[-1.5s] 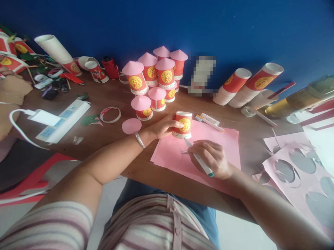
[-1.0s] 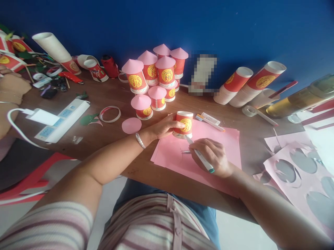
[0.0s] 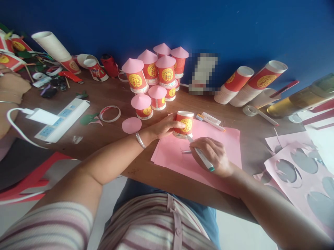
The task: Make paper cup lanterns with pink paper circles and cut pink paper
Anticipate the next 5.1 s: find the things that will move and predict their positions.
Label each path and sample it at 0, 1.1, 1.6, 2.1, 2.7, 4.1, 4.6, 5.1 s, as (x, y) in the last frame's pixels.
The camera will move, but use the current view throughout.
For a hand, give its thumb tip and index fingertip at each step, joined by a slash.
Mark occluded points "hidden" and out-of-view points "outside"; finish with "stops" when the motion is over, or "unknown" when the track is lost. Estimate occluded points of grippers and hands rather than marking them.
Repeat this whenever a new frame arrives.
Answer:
right hand: (193, 147)/(190, 147) (192, 148)/(189, 148) (192, 148)/(188, 147) (191, 148)/(188, 147) (192, 150)/(187, 151) (191, 149)/(186, 149) (191, 151)/(186, 153) (191, 150)/(186, 152)

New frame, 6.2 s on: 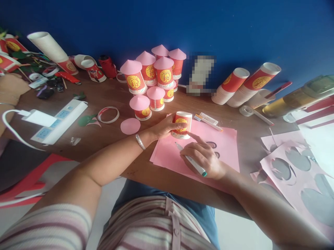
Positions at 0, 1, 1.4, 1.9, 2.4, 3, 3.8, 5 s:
white marker with green end: (192, 160) (197, 156) (197, 156) (197, 156) (196, 156) (196, 156) (198, 155) (198, 158)
right hand: (185, 155)/(180, 158) (189, 148)/(186, 148) (188, 148)/(186, 148) (189, 148)/(186, 148) (189, 148)/(185, 149) (188, 148)/(184, 148) (190, 147)/(187, 148) (190, 149)/(187, 151)

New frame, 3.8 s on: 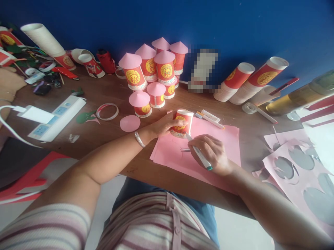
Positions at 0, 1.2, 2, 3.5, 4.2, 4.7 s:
white marker with green end: (200, 153) (200, 156) (200, 154) (199, 158) (197, 158) (195, 162)
right hand: (191, 145)/(188, 146) (191, 147)/(189, 149) (191, 145)/(190, 146) (191, 148)/(186, 151) (191, 149)/(186, 152) (187, 154)/(183, 158)

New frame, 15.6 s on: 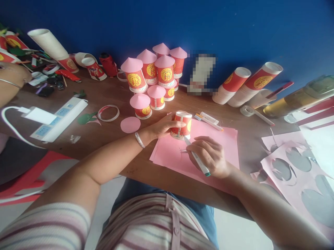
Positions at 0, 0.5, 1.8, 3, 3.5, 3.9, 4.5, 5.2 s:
right hand: (191, 148)/(186, 151) (187, 153)/(182, 156) (189, 148)/(185, 150) (190, 149)/(186, 152) (190, 148)/(185, 148) (191, 147)/(186, 148) (190, 147)/(186, 148) (190, 149)/(187, 151)

